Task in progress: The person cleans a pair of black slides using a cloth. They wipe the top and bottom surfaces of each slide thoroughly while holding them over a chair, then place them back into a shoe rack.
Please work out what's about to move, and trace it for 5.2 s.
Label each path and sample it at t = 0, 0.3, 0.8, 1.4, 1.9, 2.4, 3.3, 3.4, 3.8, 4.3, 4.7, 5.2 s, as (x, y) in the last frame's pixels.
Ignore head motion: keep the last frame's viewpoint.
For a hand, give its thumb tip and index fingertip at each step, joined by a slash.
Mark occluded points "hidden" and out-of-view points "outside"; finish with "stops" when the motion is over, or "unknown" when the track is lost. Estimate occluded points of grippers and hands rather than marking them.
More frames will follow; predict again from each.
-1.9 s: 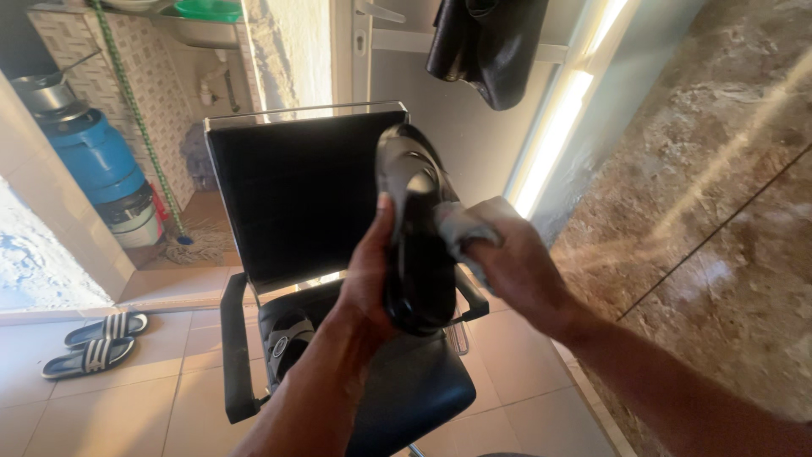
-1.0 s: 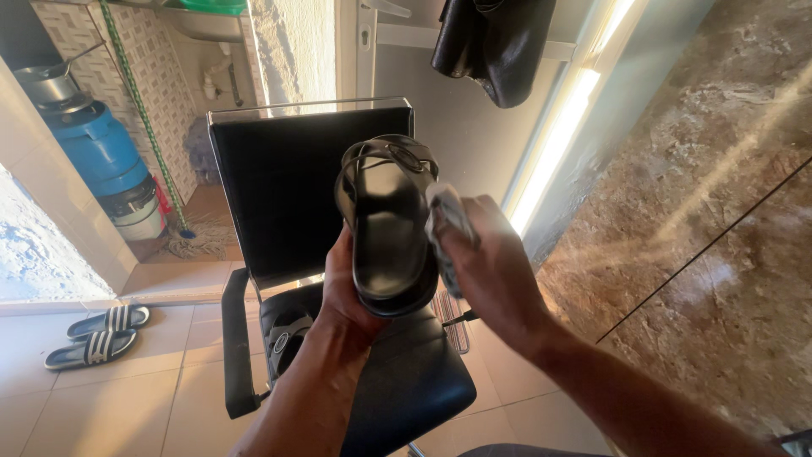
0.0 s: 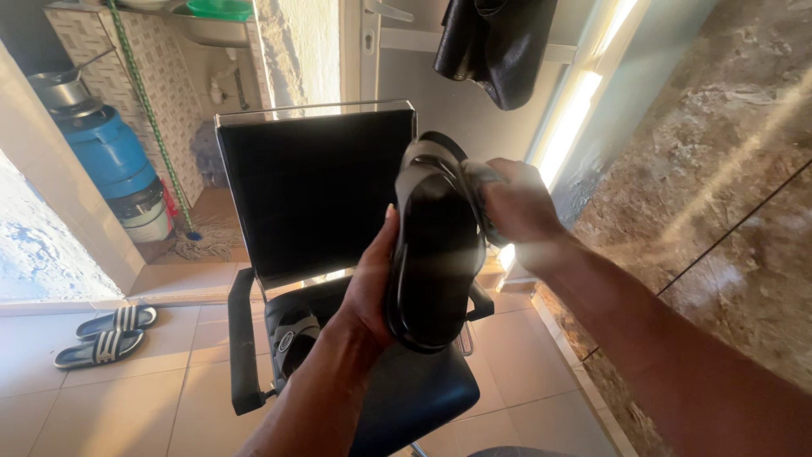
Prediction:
black slide sandal with crossed straps: (435, 241) (441, 259) (436, 250) (437, 244) (431, 242) (417, 264) (405, 231) (416, 242) (415, 237) (430, 242) (433, 236) (449, 247)
grey cleaning cloth: (482, 194) (503, 216) (516, 190) (453, 189) (455, 164) (410, 246) (405, 262) (415, 242) (422, 231) (418, 178) (416, 142) (451, 149)
left hand: (391, 208)/(446, 225) (405, 221)/(452, 244) (403, 212)/(454, 237) (409, 210)/(456, 227) (400, 206)/(432, 216) (389, 229)/(419, 225) (356, 224)/(405, 226) (370, 213)/(424, 212) (366, 219)/(415, 220) (381, 217)/(428, 228) (385, 209)/(441, 211) (402, 215)/(463, 225)
right hand: (477, 180)/(460, 186) (484, 204)/(459, 198) (506, 161)/(513, 166) (448, 216)/(450, 198) (450, 179)/(452, 178) (430, 260)/(409, 251) (435, 272)/(407, 247) (434, 246)/(412, 221) (440, 265)/(435, 235) (421, 191)/(420, 198) (439, 192)/(435, 204) (501, 159)/(493, 156)

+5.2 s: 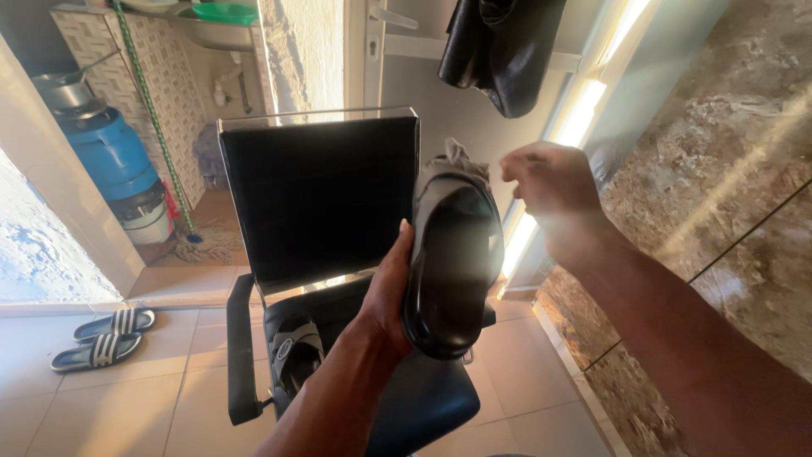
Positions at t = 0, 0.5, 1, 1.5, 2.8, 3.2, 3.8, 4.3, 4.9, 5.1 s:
black slide sandal with crossed straps: (452, 259) (458, 280) (447, 273) (422, 253) (412, 249) (444, 255) (459, 285) (461, 275) (463, 292) (462, 290)
grey cleaning cloth: (454, 160) (500, 195) (558, 175) (426, 243) (463, 256) (509, 200) (533, 194) (530, 180) (469, 220) (473, 210)
left hand: (405, 226)/(466, 237) (418, 238)/(470, 263) (407, 236)/(453, 252) (382, 231)/(424, 229) (382, 220)/(423, 226) (424, 242)/(446, 253) (448, 265)/(451, 246) (413, 230)/(473, 260) (440, 239)/(470, 288) (435, 241)/(465, 285)
right hand: (504, 170)/(496, 168) (494, 214)/(490, 206) (563, 188)/(574, 175) (428, 266)/(425, 245) (457, 255)/(460, 248) (509, 198)/(510, 203) (503, 185)/(499, 196) (512, 170)/(501, 166) (470, 223)/(456, 210) (476, 215)/(468, 215)

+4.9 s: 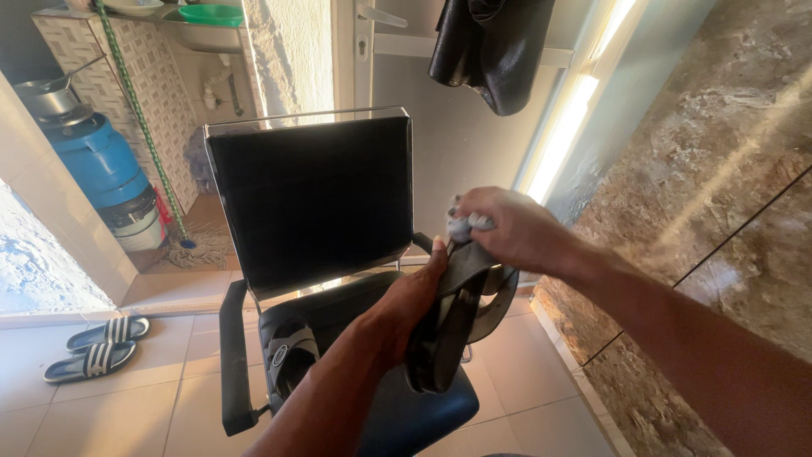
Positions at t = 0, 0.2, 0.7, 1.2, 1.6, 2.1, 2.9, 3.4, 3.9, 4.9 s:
black slide sandal with crossed straps: (459, 297) (458, 295) (452, 278) (458, 289) (458, 295) (456, 297) (455, 302) (457, 281) (461, 295) (458, 278)
grey cleaning cloth: (464, 223) (469, 213) (478, 213) (486, 219) (485, 221) (486, 234) (480, 241) (522, 247) (496, 207) (515, 221)
left hand: (435, 244)/(467, 293) (430, 245)/(462, 290) (424, 235)/(459, 277) (446, 244)/(465, 270) (448, 249)/(466, 275) (444, 250)/(463, 277) (446, 255)/(457, 274) (426, 236)/(465, 275) (442, 253)/(460, 277) (413, 243)/(463, 264)
right hand: (465, 227)/(451, 214) (472, 218)/(463, 218) (487, 214)/(468, 192) (491, 225)/(479, 214) (499, 230)/(472, 218) (499, 241)/(473, 237) (493, 239)/(469, 229) (507, 229)/(510, 241) (503, 209)/(489, 187) (510, 197)/(503, 203)

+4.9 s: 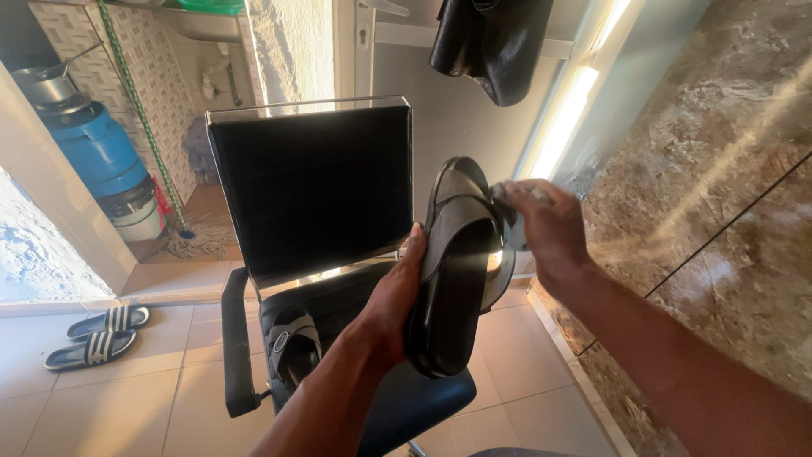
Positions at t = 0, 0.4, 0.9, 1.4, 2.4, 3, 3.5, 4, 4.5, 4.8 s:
black slide sandal with crossed straps: (457, 267) (463, 269) (437, 245) (449, 252) (418, 237) (422, 229) (412, 237) (418, 245) (424, 249) (433, 262)
grey cleaning cloth: (514, 211) (490, 183) (509, 195) (490, 169) (499, 217) (487, 183) (479, 230) (412, 199) (423, 218) (423, 211)
left hand: (412, 231)/(462, 253) (424, 228)/(470, 264) (381, 218)/(450, 229) (397, 226)/(464, 244) (379, 217)/(434, 218) (398, 200)/(439, 206) (355, 220)/(419, 216) (377, 212)/(436, 219) (385, 213)/(436, 224) (400, 218)/(453, 231)
right hand: (509, 187)/(502, 193) (484, 187)/(476, 175) (505, 185)/(496, 177) (482, 169)/(479, 162) (495, 201)/(487, 196) (476, 171)/(467, 164) (466, 214)/(466, 207) (422, 214)/(411, 179) (434, 223)/(412, 182) (421, 210)/(407, 198)

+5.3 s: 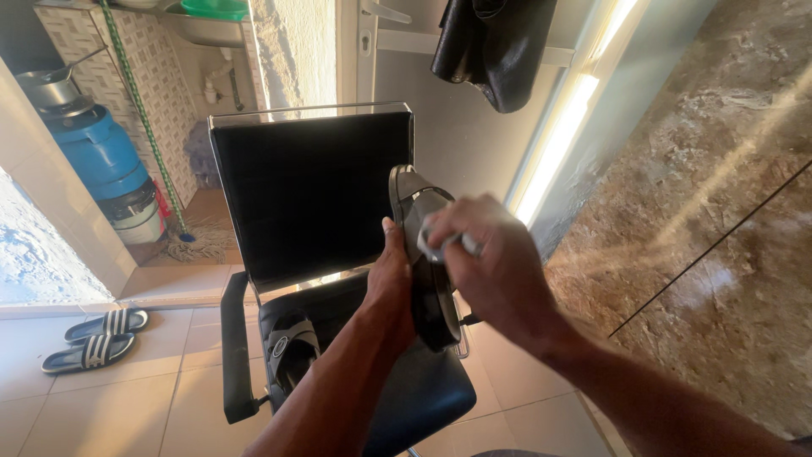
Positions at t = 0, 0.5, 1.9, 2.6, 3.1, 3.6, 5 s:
black slide sandal with crossed straps: (425, 258) (405, 244) (419, 239) (445, 241) (468, 255) (480, 255) (452, 249)
grey cleaning cloth: (439, 239) (408, 214) (429, 223) (441, 140) (496, 186) (514, 191) (516, 206)
left hand: (385, 225)/(436, 244) (373, 228)/(416, 225) (370, 212)/(438, 220) (393, 211)/(455, 230) (422, 215)/(479, 231) (434, 212)/(495, 239) (414, 225)/(471, 231)
right hand: (451, 236)/(435, 242) (410, 263)/(390, 238) (421, 258)/(424, 236) (424, 202)/(424, 203) (510, 157)/(500, 135) (522, 147)/(526, 149) (515, 217)/(515, 208)

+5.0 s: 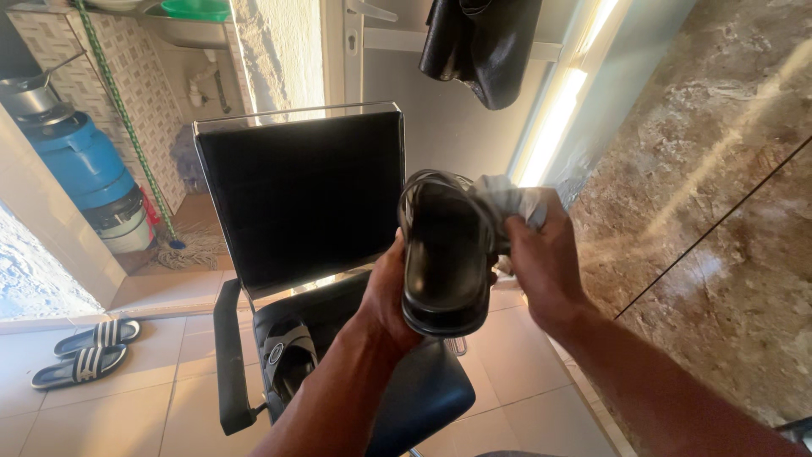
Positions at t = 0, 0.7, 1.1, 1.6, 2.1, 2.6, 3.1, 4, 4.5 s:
black slide sandal with crossed straps: (445, 251) (428, 253) (388, 243) (376, 253) (380, 244) (438, 298) (427, 289) (341, 289) (459, 299)
grey cleaning cloth: (509, 206) (499, 188) (456, 269) (423, 240) (414, 306) (428, 228) (492, 172) (422, 321) (527, 350)
left hand: (407, 228)/(464, 232) (421, 239)/(442, 246) (370, 225)/(399, 215) (334, 238)/(378, 234) (341, 235)/(386, 233) (419, 252)/(444, 259) (409, 252)/(433, 274) (286, 256)/(362, 270) (413, 246)/(481, 279)
right hand: (508, 217)/(508, 208) (483, 193)/(474, 173) (444, 225)/(425, 218) (414, 250)/(404, 222) (415, 329)/(403, 310) (427, 237)/(417, 223) (466, 174)/(474, 181) (420, 274)/(415, 273) (499, 290)/(503, 306)

